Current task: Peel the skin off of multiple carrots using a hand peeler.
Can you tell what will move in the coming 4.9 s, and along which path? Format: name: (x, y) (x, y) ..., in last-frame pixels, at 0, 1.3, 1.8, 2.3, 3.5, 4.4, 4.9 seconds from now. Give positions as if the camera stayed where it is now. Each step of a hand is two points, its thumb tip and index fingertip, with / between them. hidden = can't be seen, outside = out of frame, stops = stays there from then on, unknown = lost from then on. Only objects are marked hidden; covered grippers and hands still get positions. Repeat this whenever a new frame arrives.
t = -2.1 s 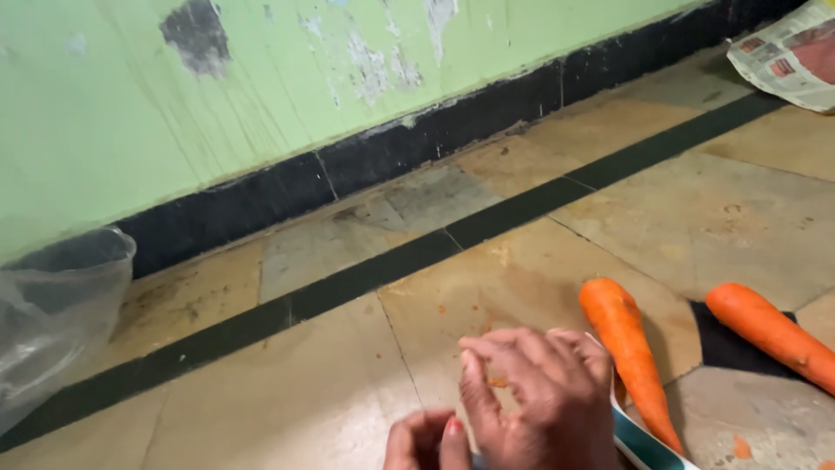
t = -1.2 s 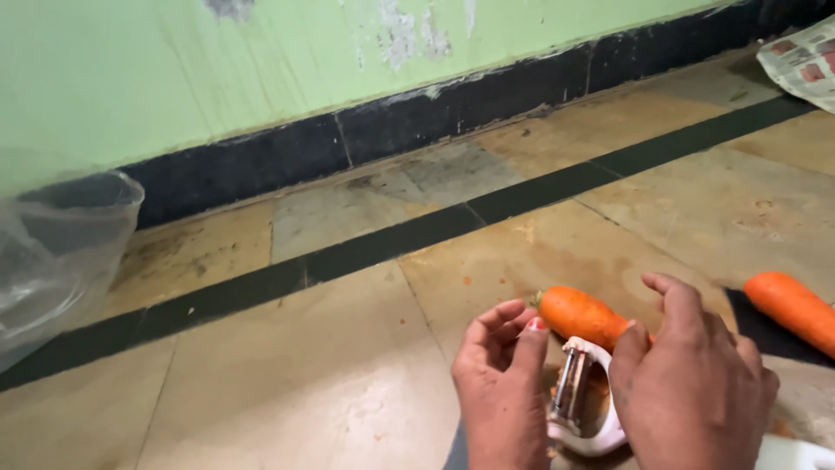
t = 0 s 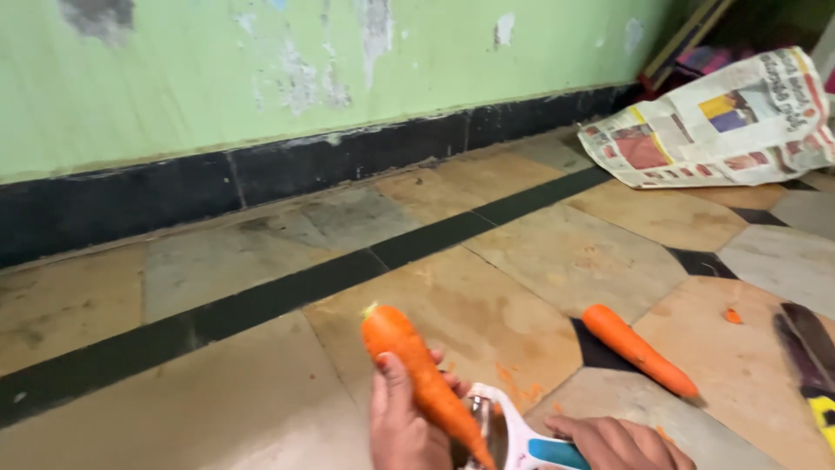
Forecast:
tapered orange carrot with green stem stub: (424, 381) (491, 351) (473, 327) (428, 329) (450, 324) (457, 310) (446, 301)
white and teal hand peeler: (531, 448) (529, 345) (513, 335) (511, 357) (502, 339) (514, 326) (531, 315)
left hand: (376, 359)/(407, 343) (463, 326)/(471, 325) (441, 329)/(450, 321) (379, 319)/(400, 290) (438, 299)/(426, 279) (443, 290)/(436, 288) (413, 295)/(417, 289)
right hand: (571, 458)/(564, 420) (535, 382)/(533, 345) (567, 344)/(566, 310) (547, 344)/(552, 311) (512, 382)/(521, 330) (523, 360)/(523, 326) (529, 343)/(529, 315)

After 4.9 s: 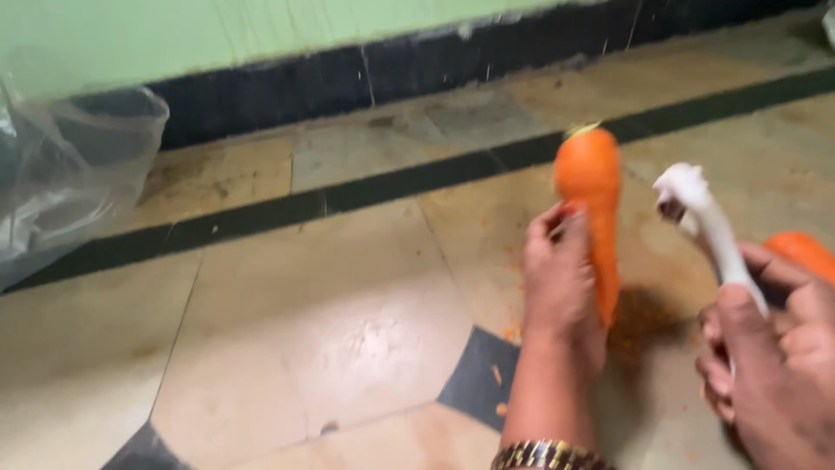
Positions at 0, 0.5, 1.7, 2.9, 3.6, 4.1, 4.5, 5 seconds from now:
tapered orange carrot with green stem stub: (599, 222) (591, 245) (568, 209) (547, 224) (584, 237) (536, 213) (544, 209) (587, 214)
white and teal hand peeler: (727, 257) (666, 281) (639, 243) (612, 248) (644, 231) (619, 251) (665, 244) (661, 234)
left hand: (556, 211)/(560, 209) (596, 210)/(572, 212) (561, 202)/(556, 193) (542, 204)/(540, 189) (578, 197)/(581, 184) (542, 197)/(506, 175) (517, 189)/(508, 170) (590, 190)/(580, 170)
right hand: (708, 296)/(714, 264) (672, 315)/(685, 275) (634, 267)/(650, 223) (620, 268)/(624, 245) (652, 259)/(657, 248) (635, 278)/(633, 263) (678, 259)/(653, 250) (665, 259)/(663, 249)

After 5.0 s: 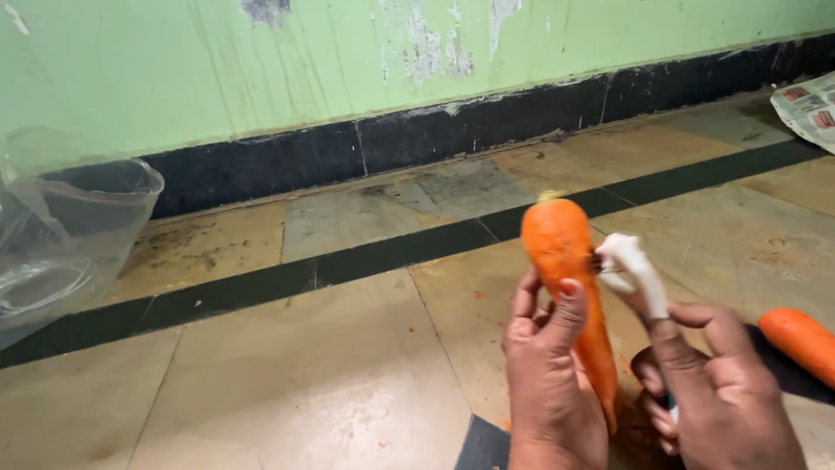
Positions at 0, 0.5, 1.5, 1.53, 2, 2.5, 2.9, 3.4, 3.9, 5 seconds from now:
tapered orange carrot with green stem stub: (579, 300) (514, 316) (560, 319) (564, 318) (526, 300) (571, 318) (533, 318) (552, 312) (583, 322) (581, 324)
white and teal hand peeler: (654, 309) (624, 322) (625, 309) (625, 307) (602, 336) (637, 310) (609, 329) (621, 318) (653, 307) (645, 313)
left hand: (580, 279)/(568, 253) (477, 300)/(493, 281) (513, 291)/(538, 270) (518, 291)/(542, 270) (508, 289)/(515, 264) (543, 286)/(564, 274) (495, 294)/(500, 275) (532, 291)/(524, 276) (549, 295)/(552, 276) (558, 283)/(562, 271)
right hand: (661, 337)/(658, 325) (635, 354)/(631, 336) (622, 340)/(627, 310) (624, 340)/(627, 308) (620, 355)/(611, 321) (639, 342)/(635, 298) (613, 357)/(611, 323) (626, 349)/(622, 309) (647, 338)/(637, 297) (650, 330)/(628, 308)

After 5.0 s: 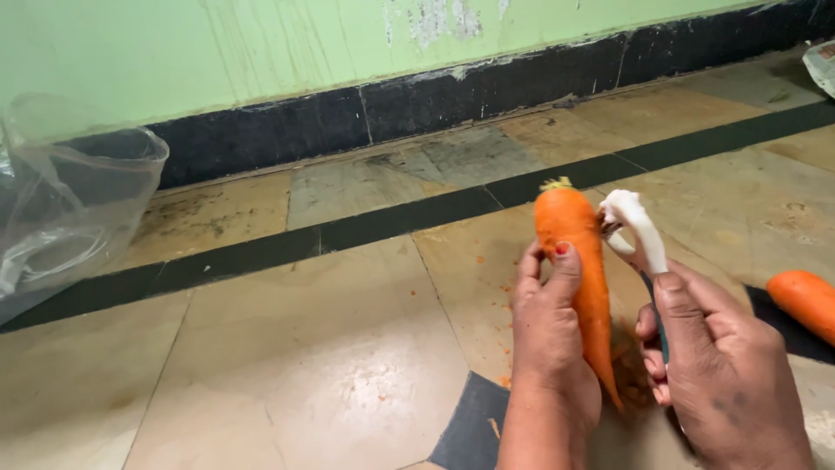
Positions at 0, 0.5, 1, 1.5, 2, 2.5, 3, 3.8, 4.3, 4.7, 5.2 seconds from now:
tapered orange carrot with green stem stub: (586, 281) (538, 278) (516, 272) (576, 281) (513, 278) (575, 286) (580, 296) (573, 288) (530, 262) (591, 272) (542, 273)
white and teal hand peeler: (655, 270) (643, 271) (604, 293) (654, 289) (627, 298) (654, 276) (670, 278) (660, 274) (634, 301) (654, 272) (622, 283)
left hand: (563, 238)/(569, 228) (504, 246)/(496, 233) (503, 240)/(493, 219) (553, 248)/(535, 243) (476, 259)/(479, 247) (551, 238)/(559, 249) (524, 245)/(565, 240) (528, 249)/(531, 243) (517, 248)/(497, 228) (571, 253)/(546, 230) (510, 247)/(484, 227)
right hand: (659, 287)/(637, 267) (645, 302)/(624, 277) (629, 309)/(616, 278) (658, 289)/(656, 275) (645, 318)/(635, 302) (671, 302)/(670, 282) (670, 301)/(670, 274) (664, 295)/(658, 268) (654, 312)/(646, 305) (652, 295)/(655, 260) (637, 310)/(630, 293)

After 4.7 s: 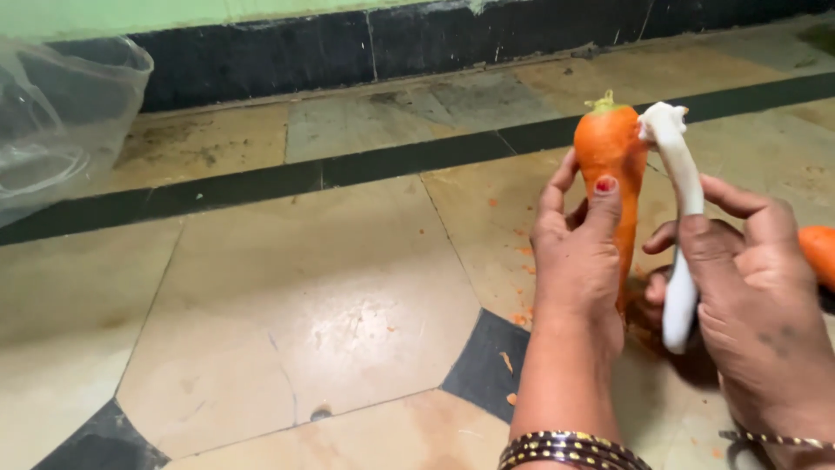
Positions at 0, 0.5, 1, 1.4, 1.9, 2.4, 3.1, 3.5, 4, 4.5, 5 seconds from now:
tapered orange carrot with green stem stub: (618, 202) (567, 199) (568, 195) (640, 205) (561, 200) (592, 207) (622, 202) (551, 200) (610, 202) (584, 193) (533, 204)
white and teal hand peeler: (688, 202) (646, 219) (648, 216) (713, 208) (683, 218) (670, 219) (707, 217) (639, 248) (688, 212) (667, 230) (623, 246)
left hand: (602, 177)/(571, 159) (538, 164)/(505, 151) (585, 177)/(521, 158) (640, 187)/(583, 153) (548, 179)/(507, 154) (573, 182)/(592, 169) (587, 178)/(590, 167) (538, 182)/(533, 182) (574, 192)/(616, 199) (548, 182)/(579, 178) (504, 197)/(533, 177)
right hand: (685, 225)/(688, 192) (661, 245)/(652, 230) (673, 232)/(661, 217) (703, 222)/(705, 199) (674, 245)/(672, 223) (672, 240)/(672, 214) (675, 240)/(687, 206) (640, 281)/(650, 243) (677, 236)/(693, 193) (647, 268)/(661, 212) (636, 283)/(630, 227)

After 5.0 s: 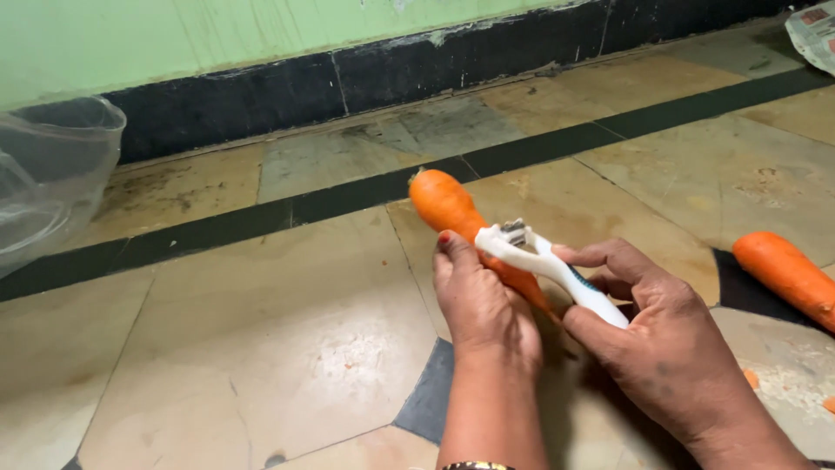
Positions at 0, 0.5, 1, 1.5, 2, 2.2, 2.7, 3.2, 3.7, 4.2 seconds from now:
tapered orange carrot with green stem stub: (476, 239) (512, 246) (488, 253) (529, 253) (493, 251) (491, 248) (505, 241) (525, 245) (481, 248) (551, 253)
white and teal hand peeler: (561, 274) (592, 240) (561, 271) (594, 246) (572, 276) (581, 265) (585, 260) (607, 248) (568, 269) (609, 247)
left hand: (448, 234)/(475, 213) (466, 223)/(498, 205) (446, 235)/(481, 219) (480, 230)/(531, 221) (475, 221)/(484, 209) (462, 220)/(442, 201) (478, 224)/(463, 208) (468, 229)/(490, 196) (457, 211)/(463, 198) (530, 211)/(517, 205)
right hand: (575, 309)/(567, 255) (583, 270)/(587, 223) (568, 297)/(566, 246) (597, 264)/(590, 239) (583, 283)/(572, 262) (589, 279)/(580, 263) (598, 271)/(587, 253) (620, 253)/(603, 231) (592, 272)/(576, 261) (620, 251)/(600, 229)

